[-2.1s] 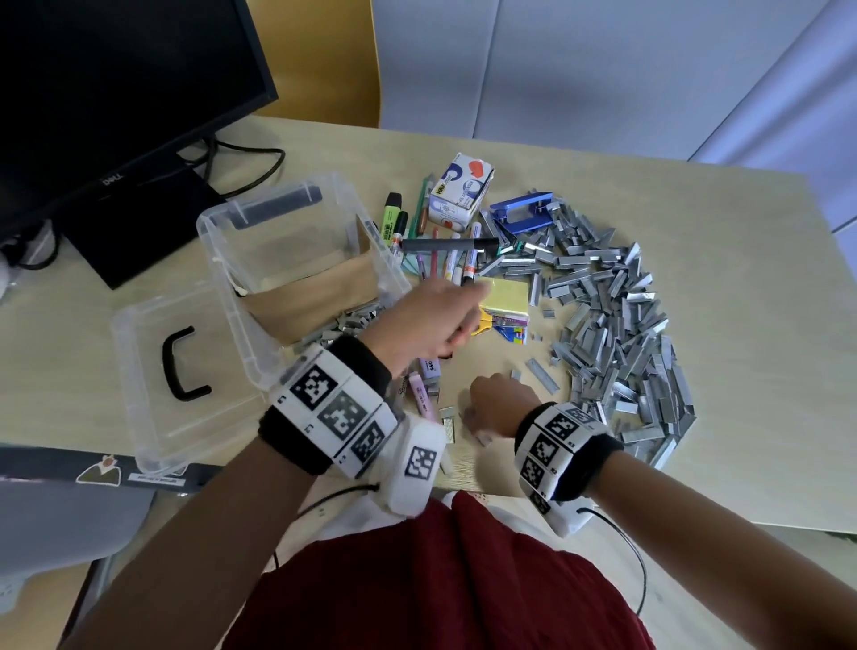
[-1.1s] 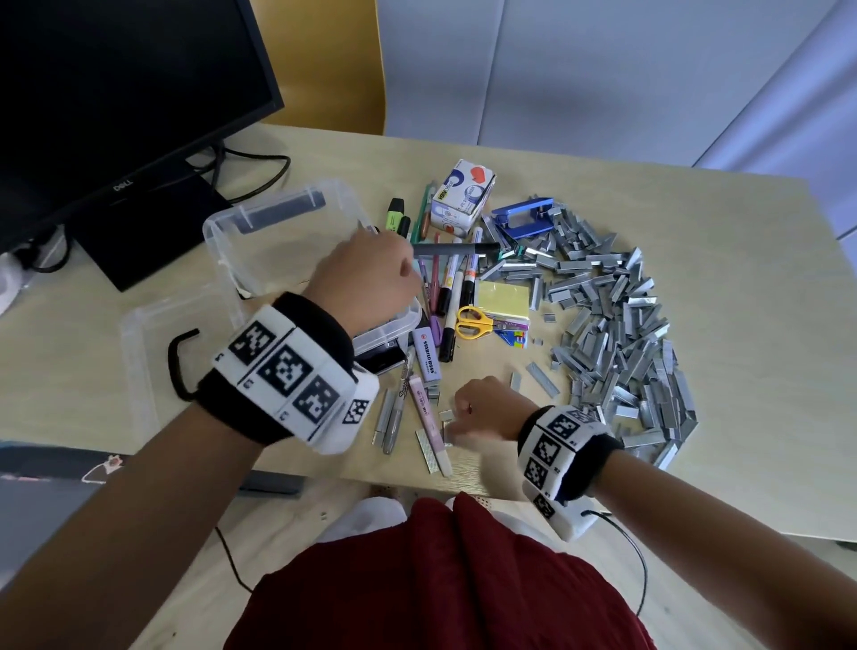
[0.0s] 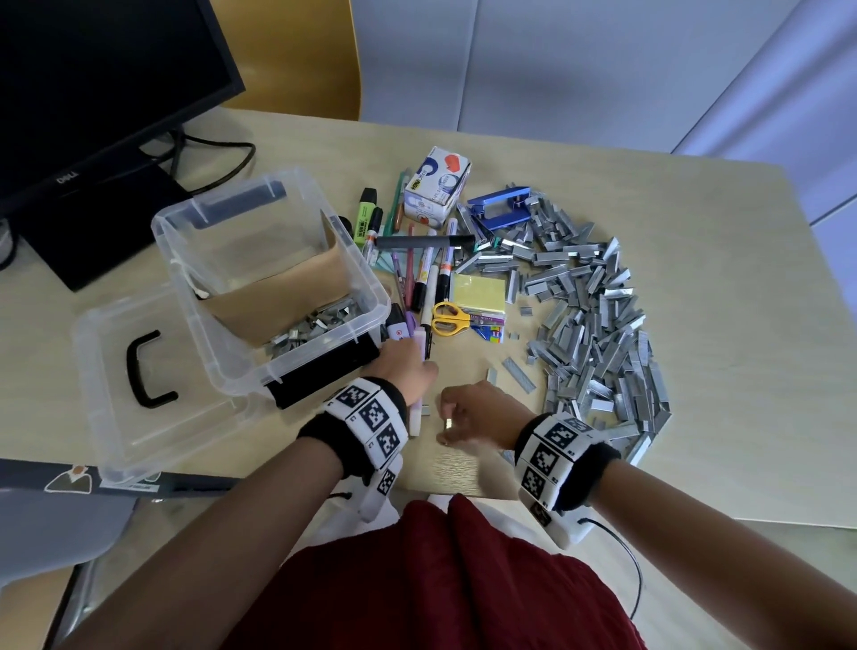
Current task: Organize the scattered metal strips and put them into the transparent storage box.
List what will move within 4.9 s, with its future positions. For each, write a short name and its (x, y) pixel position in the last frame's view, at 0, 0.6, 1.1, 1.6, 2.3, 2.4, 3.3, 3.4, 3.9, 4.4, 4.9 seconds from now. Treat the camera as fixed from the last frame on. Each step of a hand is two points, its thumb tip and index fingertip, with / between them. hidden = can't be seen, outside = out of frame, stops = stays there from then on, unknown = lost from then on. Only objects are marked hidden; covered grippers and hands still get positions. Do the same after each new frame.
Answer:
pink pen: (416, 397) (440, 340) (445, 334) stops
small bunch of staple strips: hidden hidden hidden (383, 403) (360, 346) (303, 289) hidden hidden hidden hidden hidden
few staple strips: (449, 423) (479, 394) (445, 391) (412, 388) (434, 275) (404, 263) hidden hidden hidden hidden hidden
left hand: (425, 362)/(411, 371) (436, 345)/(438, 350) (387, 432)/(383, 424) (379, 429)/(379, 421) (364, 354)/(351, 351) (316, 308)/(306, 303) (398, 343)/(400, 346) (402, 367)/(406, 367) (388, 395)/(399, 363) (410, 379)/(412, 366) (445, 354)/(445, 354)
right hand: (441, 437)/(446, 422) (473, 385)/(455, 389) (418, 409)/(411, 402) (414, 385)/(413, 385) (419, 250)/(410, 246) (388, 240)/(383, 234) (446, 315)/(435, 320) (446, 352)/(435, 355) (408, 400)/(406, 373) (442, 381)/(430, 370) (478, 357)/(466, 342)

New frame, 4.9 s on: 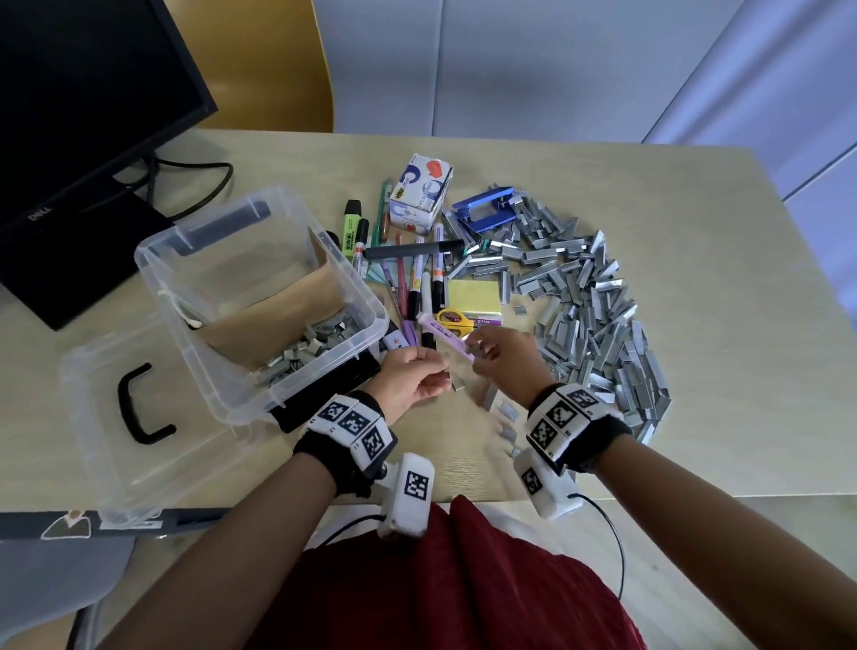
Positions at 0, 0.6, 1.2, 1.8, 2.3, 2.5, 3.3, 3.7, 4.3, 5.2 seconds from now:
pink pen: (450, 339) (450, 339) (450, 339) (450, 339) (450, 339) (450, 339) (450, 339) (442, 335) (442, 306) (444, 296)
yellow-handled scissors: (461, 323) (461, 323) (461, 323) (461, 323) (461, 323) (461, 323) (461, 323) (461, 323) (460, 327) (451, 274)
handful of short staple pieces: hidden (422, 380) (406, 399) (391, 396) (432, 388) (444, 386) (456, 374) (437, 368) (434, 365) (434, 357)
left hand: (445, 362)/(446, 361) (424, 353)/(435, 367) (405, 371)/(425, 375) (390, 374)/(399, 384) (440, 367)/(443, 377) (452, 369)/(467, 377) (461, 348)/(471, 355) (442, 350)/(451, 357) (444, 346)/(458, 354) (435, 337)/(447, 347)
right hand: (479, 361)/(465, 347) (451, 353)/(437, 345) (420, 380)/(417, 370) (434, 389)/(430, 385) (499, 336)/(490, 339) (517, 334)/(503, 332) (482, 328)/(476, 332) (462, 348)/(461, 340) (467, 329)/(465, 311) (454, 311)/(446, 310)

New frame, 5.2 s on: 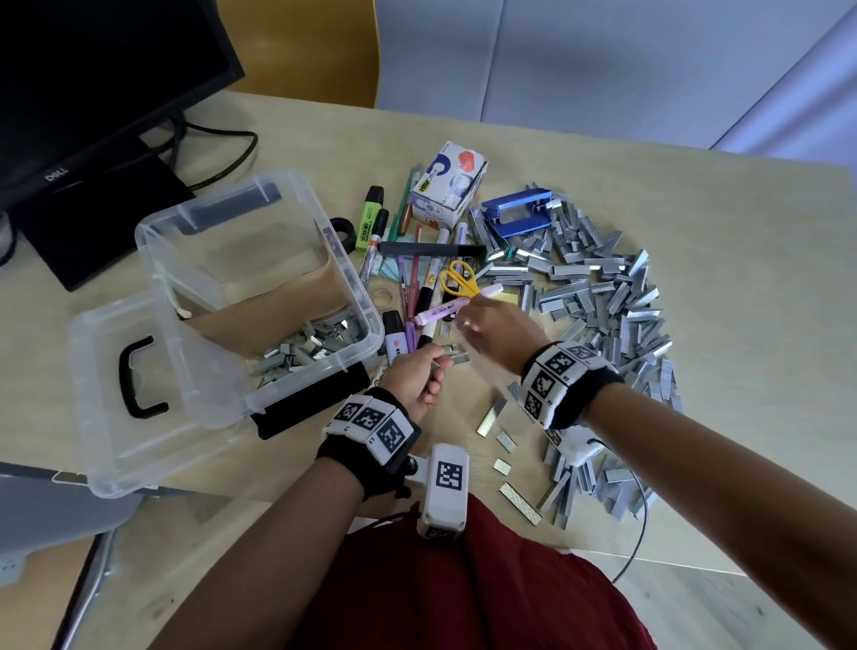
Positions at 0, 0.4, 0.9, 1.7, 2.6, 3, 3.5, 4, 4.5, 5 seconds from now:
handful of short staple pieces: (435, 371) (425, 381) (429, 381) (416, 378) (405, 394) (407, 403) (422, 392) (422, 396) (438, 388) (452, 392)
left hand: (440, 349)/(449, 364) (433, 356)/(438, 373) (432, 358)/(450, 372) (417, 352)/(434, 366) (407, 369)/(419, 381) (410, 379)/(424, 393) (425, 370)/(435, 385) (429, 370)/(435, 392) (447, 366)/(451, 386) (464, 369)/(467, 390)
right hand: (464, 324)/(457, 320) (442, 359)/(447, 350) (444, 343)/(450, 340) (442, 336)/(434, 334) (438, 361)/(439, 357) (435, 360)/(439, 355) (464, 337)/(455, 335) (453, 368)/(457, 356) (493, 389)/(497, 386) (512, 371)/(520, 373)

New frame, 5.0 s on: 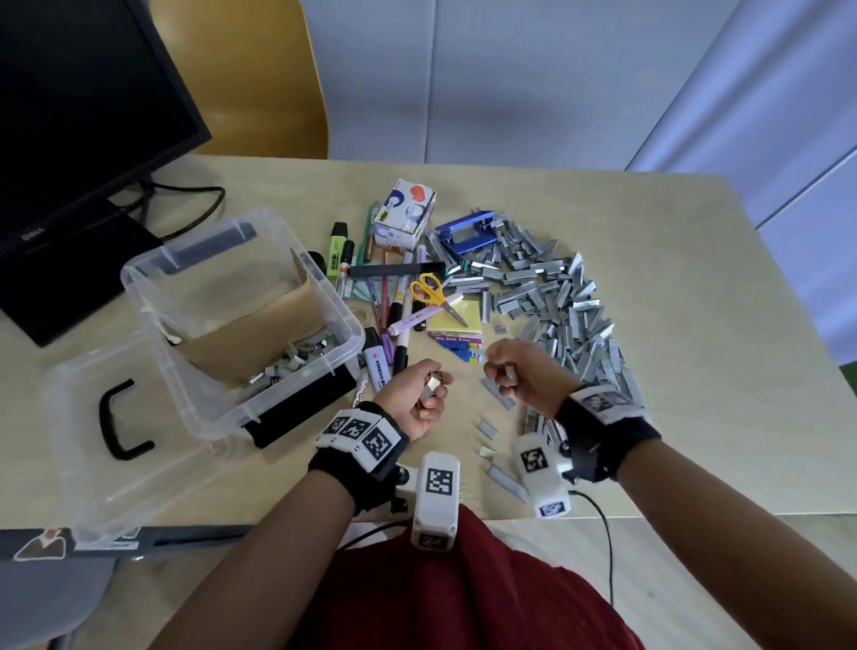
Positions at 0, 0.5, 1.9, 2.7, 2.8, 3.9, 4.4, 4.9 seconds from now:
handful of short staple pieces: (431, 387) (459, 403) hidden (296, 347) (302, 350) hidden hidden hidden
bunch of long staple strips: (510, 373) hidden (501, 319) (379, 294) (371, 298) hidden hidden hidden
left hand: (439, 365)/(445, 381) (471, 393)/(479, 402) (455, 269)/(452, 286) (304, 346)/(299, 339) (300, 338)/(312, 332) (287, 205)/(285, 200) (482, 279)/(483, 287) (515, 359)/(494, 353)
right hand: (482, 360)/(489, 360) (497, 359)/(516, 365) (471, 300)/(483, 303) (360, 278)/(355, 269) (354, 281)/(348, 274) (314, 306)/(299, 307) (526, 328)/(512, 330) (537, 376)/(532, 371)

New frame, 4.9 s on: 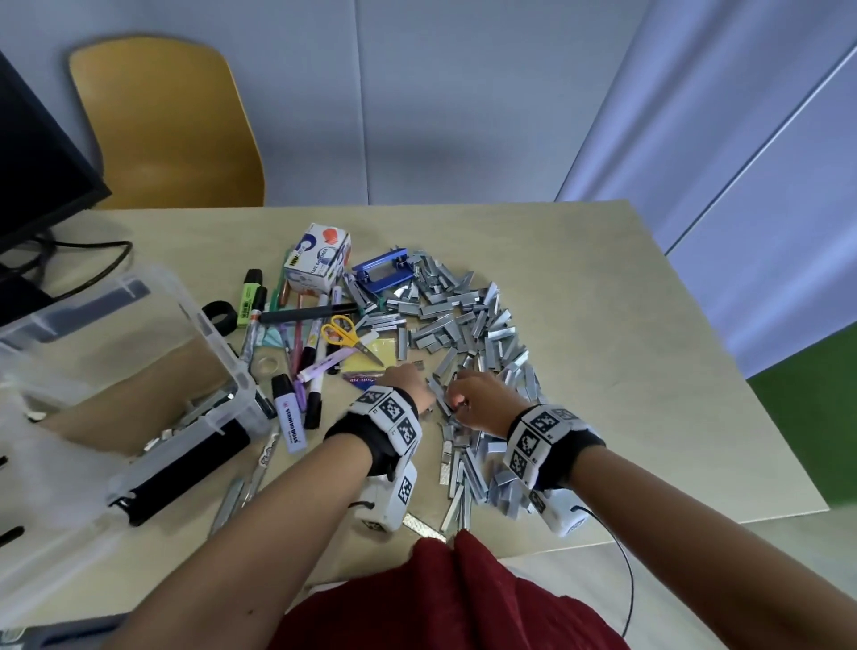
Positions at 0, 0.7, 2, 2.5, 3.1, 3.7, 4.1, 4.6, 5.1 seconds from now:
bunch of short staple strips: hidden hidden hidden (411, 377) hidden hidden hidden hidden (423, 356)
bunch of silver staple strips: hidden (461, 384) hidden (496, 361) hidden hidden hidden hidden (459, 383)
left hand: (429, 395)/(411, 391) (433, 417)/(425, 399) (437, 391)/(424, 392) (426, 360)/(418, 354) (447, 365)/(426, 344) (443, 365)/(422, 344) (435, 356)/(414, 356) (436, 349)/(416, 347) (428, 337)/(417, 354)
right hand: (452, 411)/(448, 406) (455, 372)/(468, 371) (461, 372)/(469, 375) (486, 350)/(486, 340) (453, 393)/(486, 391) (446, 389)/(458, 393) (437, 399)/(458, 395) (450, 399)/(467, 402) (447, 362)/(469, 380)

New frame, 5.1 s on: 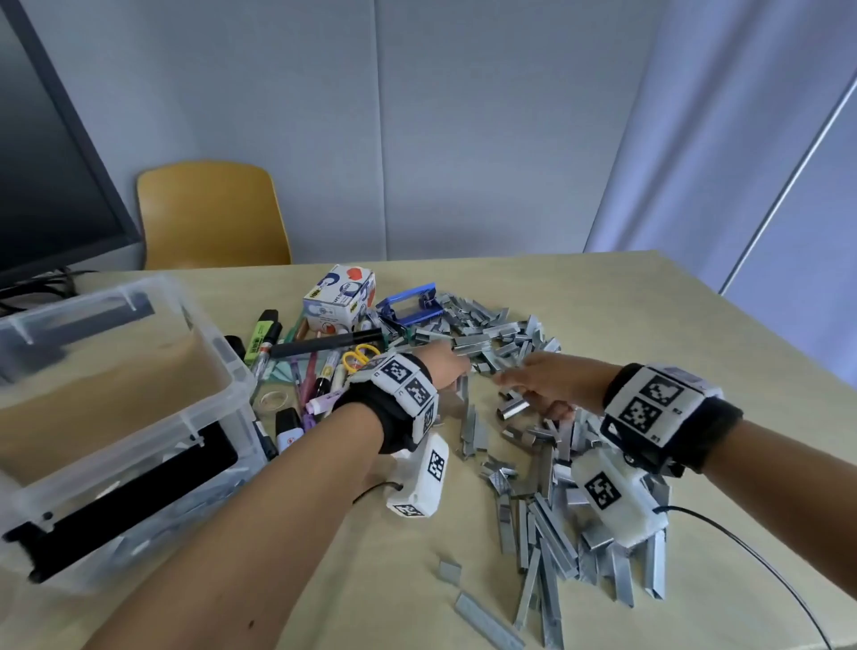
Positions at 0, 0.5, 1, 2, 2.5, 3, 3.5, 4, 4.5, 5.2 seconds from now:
bunch of short staple strips: (462, 385) (299, 177) (85, 332) hidden hidden hidden hidden hidden hidden hidden
bunch of silver staple strips: (513, 403) (376, 227) (169, 328) hidden hidden hidden hidden hidden hidden hidden
left hand: (466, 364)/(455, 379) (320, 150)/(282, 155) (101, 319)/(56, 338) (331, 257)/(324, 271) (448, 326)/(439, 334) (438, 363)/(433, 347) (445, 355)/(430, 351) (421, 302)/(422, 302) (427, 363)/(417, 348) (434, 336)/(416, 323)
right hand: (494, 381)/(526, 396) (353, 209)/(368, 224) (141, 313)/(125, 323) (339, 280)/(333, 290) (505, 348)/(502, 359) (475, 346)/(457, 342) (464, 340)/(472, 333) (473, 312)/(471, 321) (462, 339)/(467, 340) (467, 325)/(486, 314)

